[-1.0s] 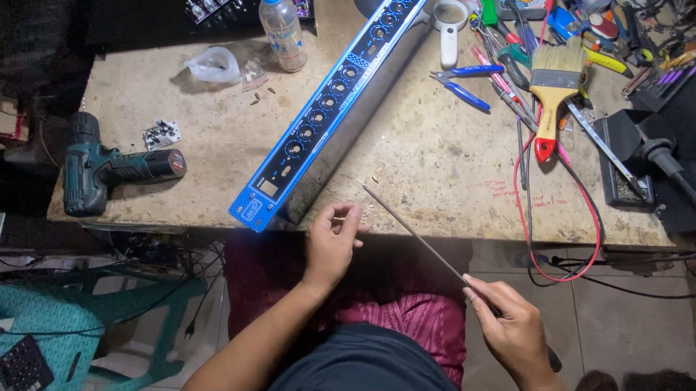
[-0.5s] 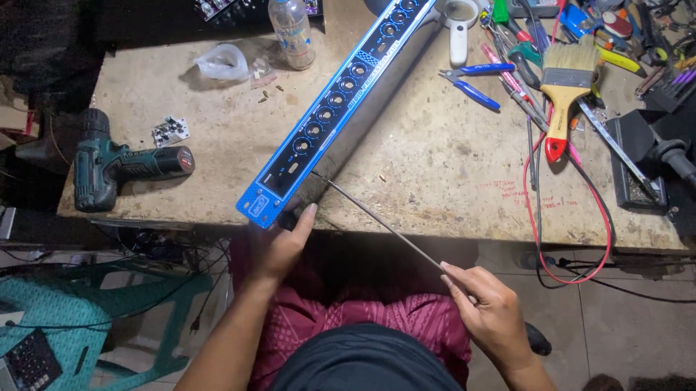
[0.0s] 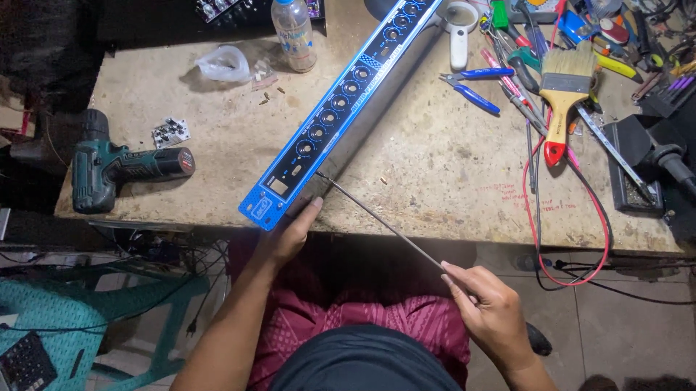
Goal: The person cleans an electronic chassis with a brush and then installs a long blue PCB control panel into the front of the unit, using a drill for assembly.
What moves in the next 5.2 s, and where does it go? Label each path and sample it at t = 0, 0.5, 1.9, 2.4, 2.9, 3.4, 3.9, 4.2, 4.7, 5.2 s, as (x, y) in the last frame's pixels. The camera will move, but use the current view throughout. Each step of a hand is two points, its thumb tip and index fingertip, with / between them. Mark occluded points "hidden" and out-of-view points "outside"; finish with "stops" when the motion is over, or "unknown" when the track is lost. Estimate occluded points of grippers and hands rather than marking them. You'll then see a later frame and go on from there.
blue front panel chassis: (341, 102) (345, 99) (354, 79) stops
long round file with black and red handle: (435, 264) (440, 261) (499, 273) (494, 273) (495, 271) (543, 143) (526, 112) (526, 124) stops
left hand: (319, 201)/(323, 199) (320, 201)/(317, 177) (360, 208)/(355, 197) (395, 186)/(397, 176) (397, 183)/(392, 182) (394, 185)/(391, 189) (397, 178)/(399, 171) (390, 170)/(394, 153) (393, 173)/(390, 179) (391, 173)/(398, 174)
right hand: (445, 283)/(441, 266) (450, 281)/(445, 262) (506, 290)/(503, 274) (501, 290)/(498, 275) (504, 287)/(500, 271) (546, 164)/(544, 146) (525, 129)/(531, 103) (432, 174)/(433, 162) (413, 190)/(414, 180) (426, 208)/(430, 191)

